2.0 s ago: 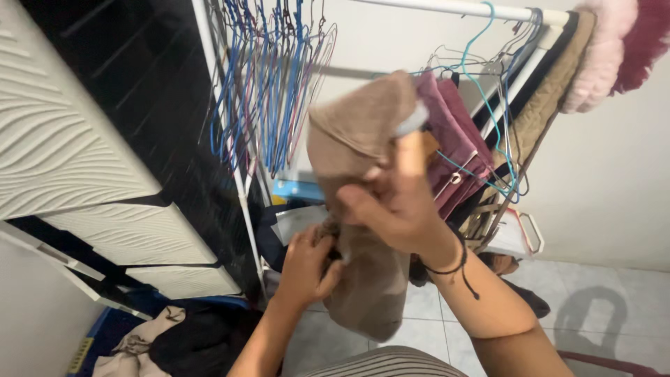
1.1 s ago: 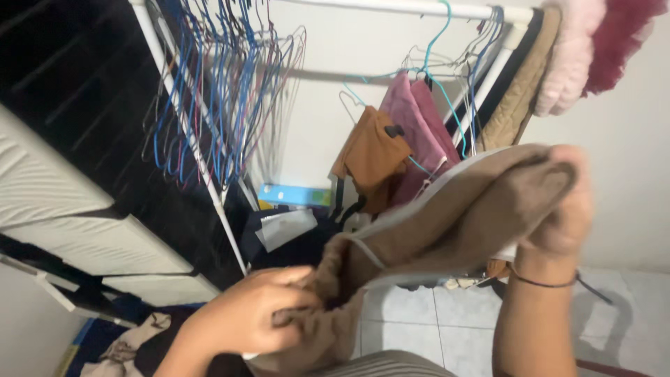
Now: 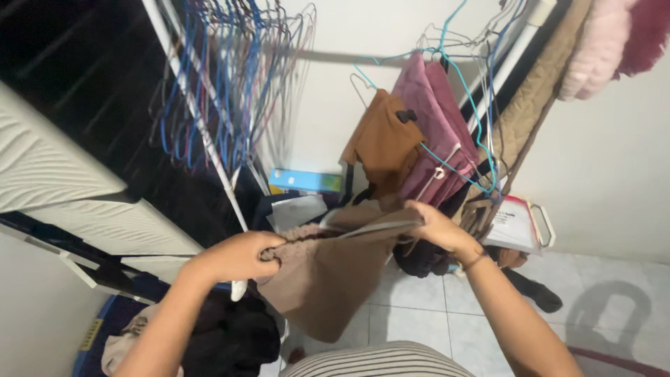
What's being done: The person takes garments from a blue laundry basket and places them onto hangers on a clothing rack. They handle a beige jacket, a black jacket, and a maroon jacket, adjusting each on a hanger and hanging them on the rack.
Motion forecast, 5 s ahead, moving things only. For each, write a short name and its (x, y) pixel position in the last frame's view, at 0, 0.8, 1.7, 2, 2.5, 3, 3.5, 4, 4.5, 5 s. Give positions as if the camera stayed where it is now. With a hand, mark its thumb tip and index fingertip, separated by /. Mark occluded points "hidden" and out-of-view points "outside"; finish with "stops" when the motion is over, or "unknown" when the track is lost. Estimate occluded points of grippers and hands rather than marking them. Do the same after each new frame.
taupe brown garment: (330, 267) (311, 279) (307, 245) (357, 242) (411, 188) (434, 203) (371, 214) (359, 265) (352, 257) (352, 250)
turquoise hanger: (448, 73) (448, 73) (405, 69) (374, 132) (378, 183) (361, 230) (329, 227) (345, 176) (370, 182) (369, 175)
orange-brown garment: (383, 138) (383, 138) (353, 138) (305, 167) (324, 194) (322, 259) (291, 260) (282, 258) (277, 261) (266, 249)
left hand: (269, 265)/(273, 261) (250, 267)/(281, 254) (269, 216)/(289, 199) (329, 195)/(353, 185) (416, 144)/(458, 139) (428, 171)/(447, 155) (379, 140)/(384, 125) (370, 225)/(386, 213) (337, 217)/(327, 196) (322, 182)/(316, 180)
right hand: (409, 234)/(401, 211) (437, 73)/(452, 32) (407, 57)/(411, 51) (383, 131)/(382, 127) (401, 199)/(395, 195) (379, 239)/(373, 230) (338, 240)/(333, 229) (354, 173)/(348, 168) (383, 178)/(378, 175) (393, 199)/(385, 181)

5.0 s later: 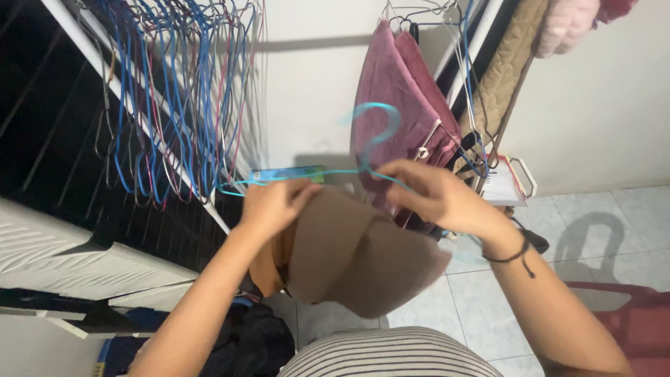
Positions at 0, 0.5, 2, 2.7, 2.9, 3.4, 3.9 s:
taupe brown garment: (361, 254) (378, 245) (387, 179) (375, 144) (375, 141) (376, 168) (380, 160)
turquoise hanger: (363, 173) (367, 141) (424, 47) (396, 64) (399, 60) (426, 62) (432, 58)
orange-brown garment: (269, 267) (293, 240) (360, 82) (382, 58) (380, 59) (378, 67) (349, 80)
left hand: (316, 189)/(308, 187) (336, 170)/(329, 171) (396, 98)/(374, 85) (381, 70)/(374, 67) (381, 72)/(374, 65) (379, 72)/(372, 65) (395, 195)/(392, 177)
right hand: (396, 198)/(384, 179) (469, 216)/(456, 228) (444, 130)/(426, 125) (362, 194)/(387, 163) (364, 176)/(370, 158) (419, 190)/(418, 181) (390, 200)/(395, 197)

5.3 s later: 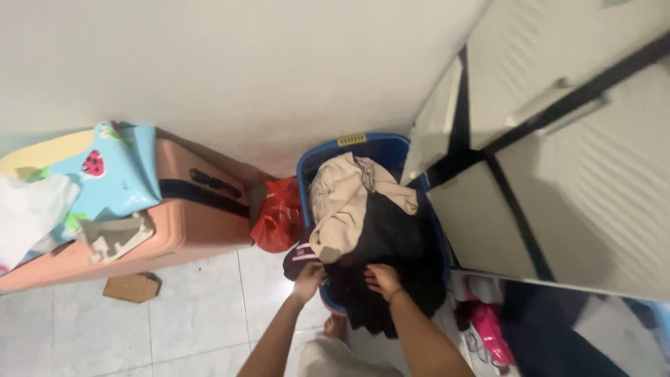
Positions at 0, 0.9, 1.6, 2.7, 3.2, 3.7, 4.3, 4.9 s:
beige jacket: (345, 199) (360, 184) (612, 315) outside outside outside outside outside
left hand: (327, 262)/(327, 258) (340, 214)/(330, 195) outside outside outside outside outside outside
right hand: (364, 260)/(361, 260) (395, 181)/(385, 168) outside outside outside outside outside outside

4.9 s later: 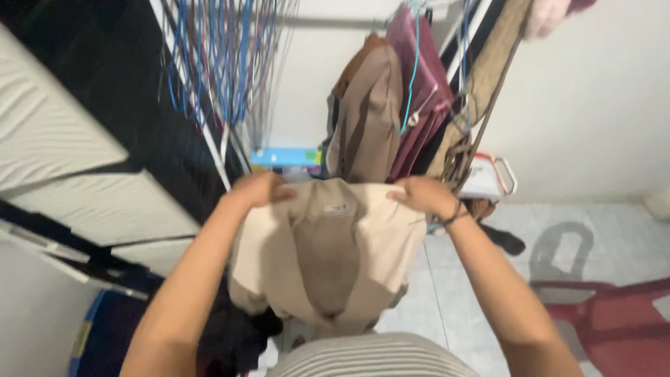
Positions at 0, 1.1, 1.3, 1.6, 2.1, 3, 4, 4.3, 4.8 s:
beige jacket: (330, 251) (297, 251) (280, 261) (275, 259) (297, 248) (293, 238) (301, 248) (297, 248) (321, 245)
dark wire hanger: hidden (467, 88) (455, 70) (457, 64) (483, 65) (562, 225) (420, 222) (393, 228) (389, 219)
left hand: (289, 195)/(275, 191) (321, 198)/(318, 193) (311, 209)/(305, 205) (288, 218)/(284, 213) (299, 208)/(295, 206) (305, 187)/(297, 186) (314, 194)/(313, 185) (326, 204)/(324, 196) (342, 213)/(330, 197)
right hand: (389, 197)/(397, 196) (481, 86)/(479, 90) (456, 61)/(452, 66) (465, 50)/(457, 54) (488, 41)/(482, 51) (591, 241)/(580, 236) (442, 199)/(426, 206) (408, 206)/(396, 216) (404, 198)/(393, 210)

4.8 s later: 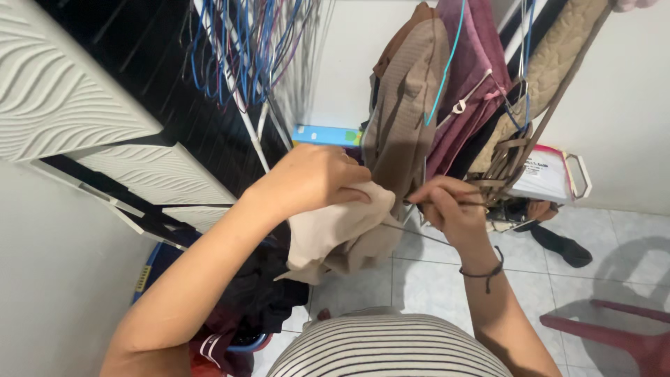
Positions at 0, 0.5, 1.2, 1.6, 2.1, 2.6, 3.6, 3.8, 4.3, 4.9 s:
beige jacket: (340, 230) (349, 223) (303, 242) (290, 235) (288, 211) (349, 212) (402, 199) (407, 198) (411, 212) (440, 196)
dark wire hanger: (419, 209) (423, 198) (380, 195) (313, 180) (300, 160) (348, 154) (441, 130) (440, 132) (454, 169) (475, 105)
left hand: (365, 200)/(355, 182) (352, 186)/(337, 178) (306, 196)/(290, 188) (231, 199)/(216, 193) (213, 167)/(193, 173) (280, 182)/(272, 170) (362, 122)/(355, 111) (359, 127)/(351, 112) (318, 135)/(313, 151) (369, 147)/(340, 107)
right hand: (437, 189)/(423, 201) (469, 187)/(449, 167) (350, 226)/(352, 208) (390, 189)/(391, 189) (413, 188)/(414, 180) (384, 245)/(375, 235) (478, 189)/(497, 172) (490, 194)/(505, 160) (564, 199)/(557, 187) (537, 178)/(528, 174)

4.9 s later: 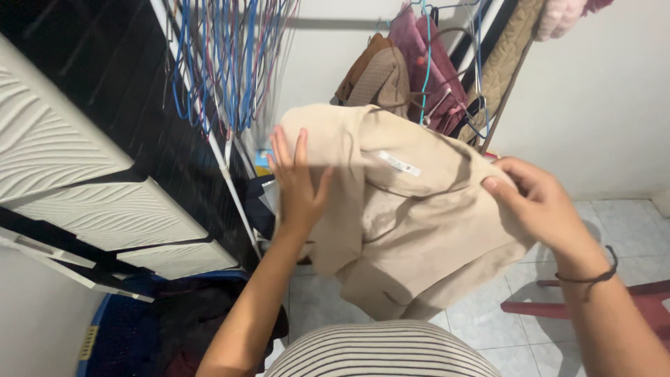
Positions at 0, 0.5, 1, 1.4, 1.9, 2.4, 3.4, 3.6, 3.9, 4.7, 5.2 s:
beige jacket: (403, 209) (381, 162) (370, 123) (370, 136) (388, 123) (404, 117) (395, 112) (409, 106) (402, 110) (400, 125) (400, 123)
dark wire hanger: (424, 124) (406, 13) outside (394, 2) (417, 2) outside outside stops
left hand: (332, 168)/(299, 132) (337, 200)/(351, 195) (312, 207)/(331, 205) (303, 225)/(319, 226) (300, 233)/(316, 235) (305, 236)/(321, 238) (325, 230)/(336, 231) (356, 185)/(357, 170) (428, 104)/(424, 83) (395, 93)/(401, 101) (394, 119)/(395, 126)
right hand: (484, 185)/(476, 181) (438, 104)/(420, 89) (401, 40)/(396, 45) (399, 66)/(397, 66) (433, 71)/(435, 70) (467, 63)/(479, 49) (389, 207)/(377, 190) (392, 200)/(376, 191) (461, 99)/(467, 61) (451, 141)/(496, 86) (424, 220)/(426, 221)

